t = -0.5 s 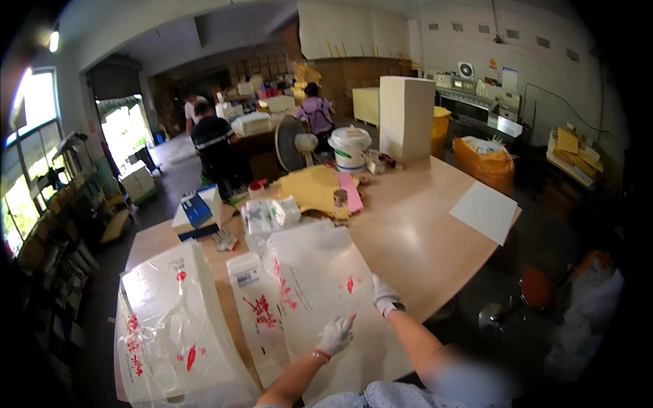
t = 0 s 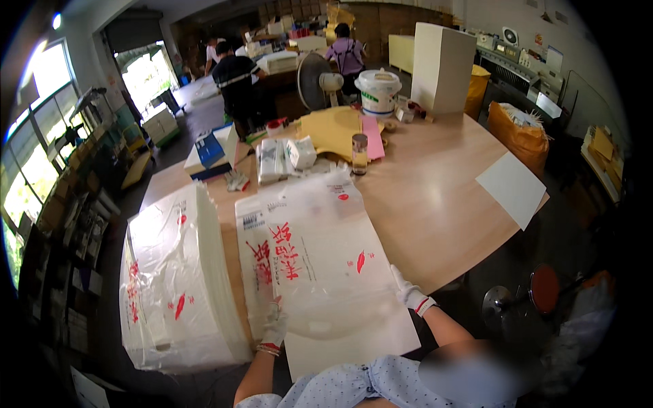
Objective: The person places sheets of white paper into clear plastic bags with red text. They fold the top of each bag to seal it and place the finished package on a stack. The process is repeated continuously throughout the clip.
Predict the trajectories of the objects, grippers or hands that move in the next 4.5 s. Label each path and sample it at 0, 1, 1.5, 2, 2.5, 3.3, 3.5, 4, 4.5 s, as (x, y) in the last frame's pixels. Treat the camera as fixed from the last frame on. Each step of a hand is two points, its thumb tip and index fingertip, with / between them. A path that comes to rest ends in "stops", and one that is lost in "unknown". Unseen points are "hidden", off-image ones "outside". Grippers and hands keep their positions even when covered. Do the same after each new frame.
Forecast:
clear plastic bag with red text: (324, 255) (334, 298) (147, 288) (159, 271) stops
sheaf of white paper: (340, 304) (335, 300) (147, 288) (159, 271) stops
left hand: (282, 309)/(279, 297) (309, 350)/(307, 353) (112, 346)/(112, 341) (133, 329)/(136, 328) (180, 341)/(182, 337) (302, 293)/(299, 285) (308, 298)/(303, 294) (297, 286)/(294, 281) (306, 283)/(302, 280)
right hand: (396, 287)/(395, 264) (396, 327)/(388, 322) (232, 336)/(227, 338) (242, 307)/(247, 302) (283, 333)/(285, 328) (392, 305)/(389, 301) (402, 309)/(398, 307) (421, 314)/(418, 314) (387, 326)/(387, 325)

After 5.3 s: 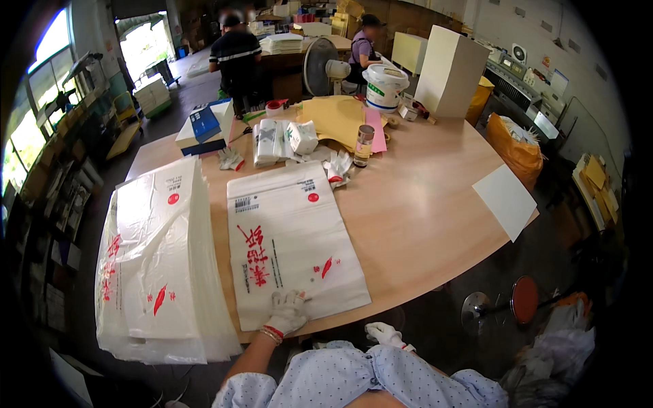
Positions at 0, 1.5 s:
bunch of empty red-printed plastic bags: (292, 245) (303, 268)
left hand: (307, 315)/(303, 299) (292, 239)/(289, 227)

